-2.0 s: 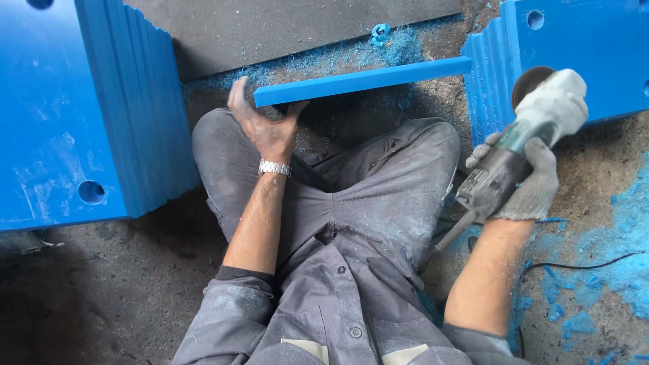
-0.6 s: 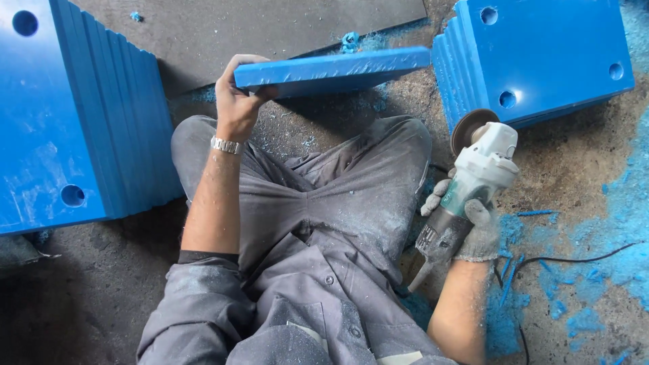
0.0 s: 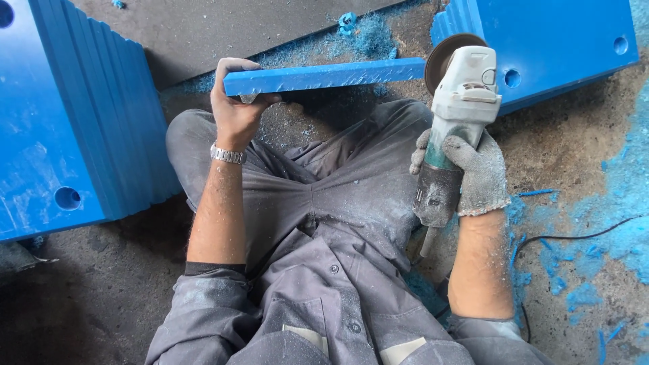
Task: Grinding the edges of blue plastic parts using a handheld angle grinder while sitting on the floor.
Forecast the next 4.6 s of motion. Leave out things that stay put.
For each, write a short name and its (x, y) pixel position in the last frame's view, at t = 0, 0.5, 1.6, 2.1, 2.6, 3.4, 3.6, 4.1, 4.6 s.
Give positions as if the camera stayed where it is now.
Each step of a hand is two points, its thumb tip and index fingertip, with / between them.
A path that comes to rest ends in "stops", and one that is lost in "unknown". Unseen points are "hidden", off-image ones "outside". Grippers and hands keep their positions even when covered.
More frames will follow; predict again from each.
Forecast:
blue plastic plate: (327, 77) (324, 75) (323, 74) (322, 74) (319, 69) (313, 69) (311, 72) (314, 74) (326, 73)
handheld angle grinder: (453, 134) (428, 134) (350, 134) (441, 132) (312, 140) (279, 149) (311, 142) (294, 148) (308, 159)
right hand: (446, 141)/(438, 113) (416, 143)/(411, 121) (339, 149)/(336, 128) (444, 132)/(429, 113) (301, 153)/(300, 132) (271, 167)/(275, 145) (300, 155)/(301, 133) (284, 161)/(284, 141) (301, 168)/(298, 140)

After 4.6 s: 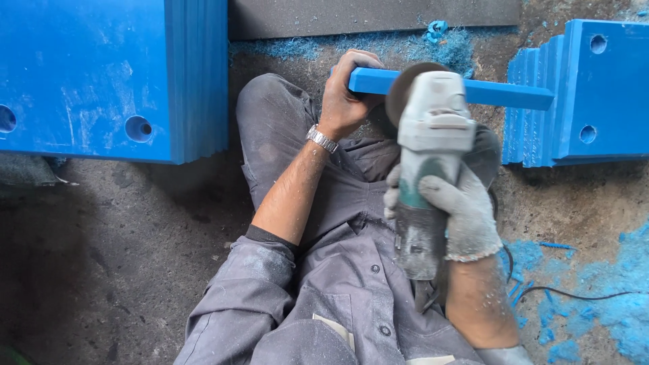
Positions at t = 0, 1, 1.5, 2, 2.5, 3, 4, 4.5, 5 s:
blue plastic plate: (451, 90) (467, 88) (435, 48) (454, 86) (428, 84) (421, 86) (427, 86) (429, 81) (429, 81)
handheld angle grinder: (429, 170) (552, 252) (541, 259) (540, 239) (533, 172) (537, 156) (563, 169) (465, 142) (439, 137)
left hand: (391, 95)/(377, 67) (433, 87)/(455, 58) (512, 59)/(527, 28) (373, 74)/(381, 48) (348, 89)/(347, 64) (348, 91)/(346, 66) (347, 91)/(346, 67) (344, 90)/(342, 65) (345, 86)/(342, 63)
right hand: (430, 179)/(415, 147) (578, 253)/(549, 230) (563, 257)/(538, 234) (542, 246)/(536, 212) (548, 168)/(526, 157) (555, 141)/(531, 135) (592, 158)/(554, 153) (470, 130)/(457, 125) (445, 124)/(431, 125)

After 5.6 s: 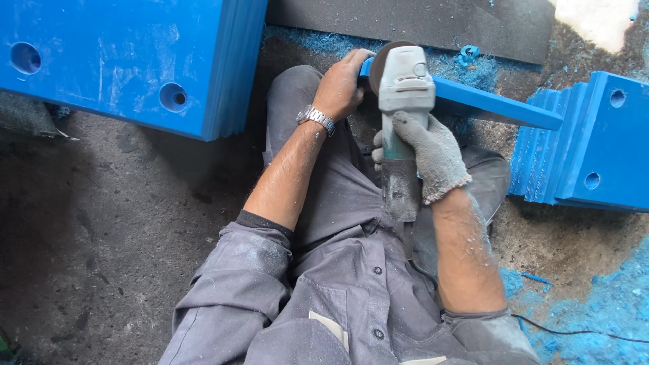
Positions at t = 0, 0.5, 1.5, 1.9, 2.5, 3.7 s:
blue plastic plate: (458, 97) (461, 96) (457, 102) (452, 103) (448, 113) (479, 107)
handheld angle grinder: (404, 129) (397, 128) (421, 147) (551, 195) (508, 273) (524, 270)
left hand: (361, 83)/(373, 56) (366, 79)/(375, 52) (370, 89)/(378, 64) (379, 93)/(376, 68) (453, 125)/(467, 104) (426, 105)/(432, 73)
right hand: (399, 116)/(394, 114) (395, 116)/(387, 113) (428, 131)/(411, 127) (585, 181)/(545, 173) (531, 271)/(513, 253) (533, 280)/(517, 251)

